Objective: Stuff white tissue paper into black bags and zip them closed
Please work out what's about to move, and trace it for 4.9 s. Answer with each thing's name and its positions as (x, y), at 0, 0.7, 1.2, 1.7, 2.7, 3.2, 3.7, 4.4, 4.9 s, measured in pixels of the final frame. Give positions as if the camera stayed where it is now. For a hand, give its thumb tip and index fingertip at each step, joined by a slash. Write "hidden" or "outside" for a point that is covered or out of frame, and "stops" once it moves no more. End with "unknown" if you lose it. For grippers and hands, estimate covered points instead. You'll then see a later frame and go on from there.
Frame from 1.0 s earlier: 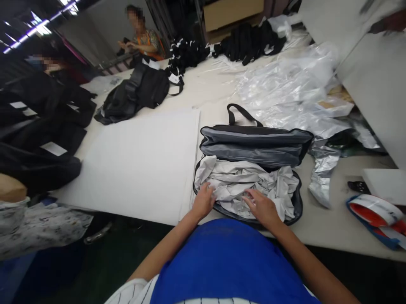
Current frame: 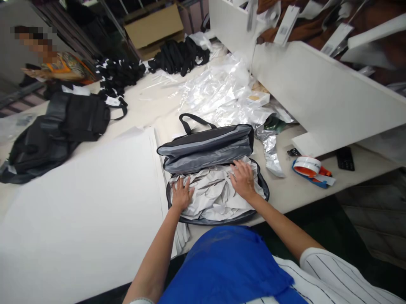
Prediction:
black bag with grey lining: (213, 169) (213, 169) (216, 167) (217, 163) (220, 193) (240, 201) (234, 192) (233, 202) (241, 203)
crumpled white tissue paper: (214, 193) (218, 192) (218, 192) (218, 192) (218, 192) (203, 220) (209, 216) (205, 217) hidden
left hand: (192, 188)/(188, 177) (193, 188)/(188, 177) (169, 158)/(157, 145) (163, 163)/(168, 158) (176, 229)/(174, 229) (218, 207)/(225, 178) (230, 183)/(216, 178) (226, 199)/(213, 197) (231, 207)/(216, 209)
right hand: (231, 173)/(229, 164) (249, 183)/(249, 170) (258, 121)/(258, 125) (248, 130)/(247, 125) (277, 196)/(280, 188) (220, 229)/(212, 220) (214, 230)/(207, 219) (221, 228)/(213, 218) (250, 227)/(240, 226)

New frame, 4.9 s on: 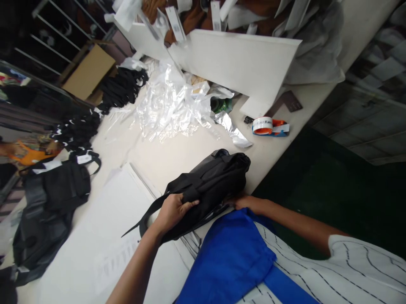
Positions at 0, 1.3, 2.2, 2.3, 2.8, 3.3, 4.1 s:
black bag with grey lining: (200, 193) (202, 179) (202, 188) (204, 190) (202, 182) (203, 191) (196, 192)
left hand: (197, 200)/(188, 208) (189, 199)/(189, 189) (171, 209)/(179, 200) (173, 210)/(182, 201) (176, 188)/(175, 193) (171, 202)/(172, 198) (240, 176)/(239, 161)

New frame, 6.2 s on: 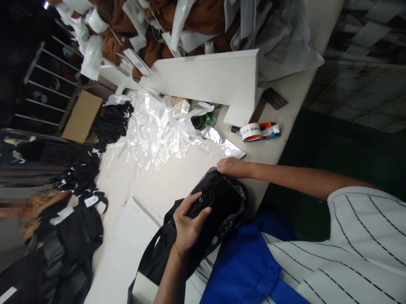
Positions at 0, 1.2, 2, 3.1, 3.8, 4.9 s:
black bag with grey lining: (193, 230) (194, 236) (195, 235) (198, 238) (194, 236) (204, 220)
left hand: (208, 207)/(201, 196) (225, 227)/(217, 213) (233, 211)/(226, 199) (221, 198)/(213, 189) (227, 219)/(212, 190) (201, 249)/(204, 242)
right hand: (223, 170)/(225, 173) (235, 184)/(233, 176) (231, 172)/(227, 168) (259, 202)/(260, 206) (249, 209)/(248, 208) (251, 214)/(250, 213)

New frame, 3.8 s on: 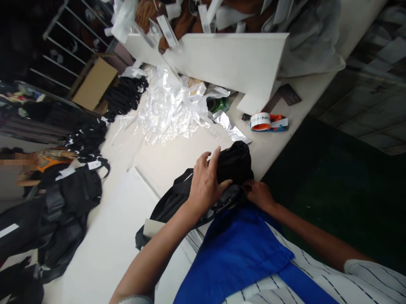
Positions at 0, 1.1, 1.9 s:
black bag with grey lining: (193, 196) (203, 188) (204, 196)
left hand: (228, 180)/(220, 152) (197, 208)/(200, 204) (205, 238)/(205, 225)

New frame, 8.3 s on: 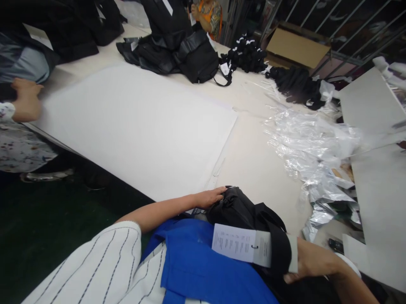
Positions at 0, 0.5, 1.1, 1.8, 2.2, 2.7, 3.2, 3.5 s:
black bag with grey lining: (254, 230) (252, 228) (253, 234) (253, 233) (250, 233) (252, 239) (250, 231) (253, 234)
left hand: (219, 207)/(228, 200) (214, 202)/(217, 201) (214, 204)/(218, 205) (211, 208)/(211, 209) (213, 213)/(209, 211) (210, 217)/(212, 218) stops
right hand: (292, 278)/(268, 242) (235, 183)/(233, 186) (236, 194)/(225, 194) (213, 213)/(213, 208) (214, 208)/(213, 207) (217, 205)/(212, 209) (234, 187)/(232, 186) (238, 189)/(237, 188)

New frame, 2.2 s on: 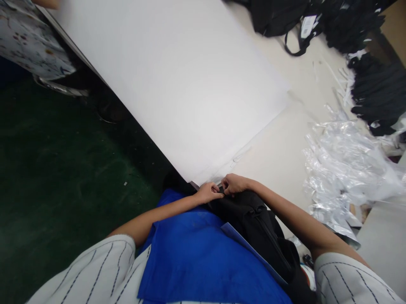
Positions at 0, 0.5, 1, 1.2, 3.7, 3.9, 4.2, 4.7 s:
black bag with grey lining: (257, 232) (258, 238) (256, 229) (257, 232) hidden (212, 88) (181, 19) outside
left hand: (223, 196)/(219, 192) (219, 198)/(221, 200) stops
right hand: (228, 194)/(227, 192) (231, 192)/(225, 193) (257, 184)/(252, 180) (259, 186)/(255, 184) unknown

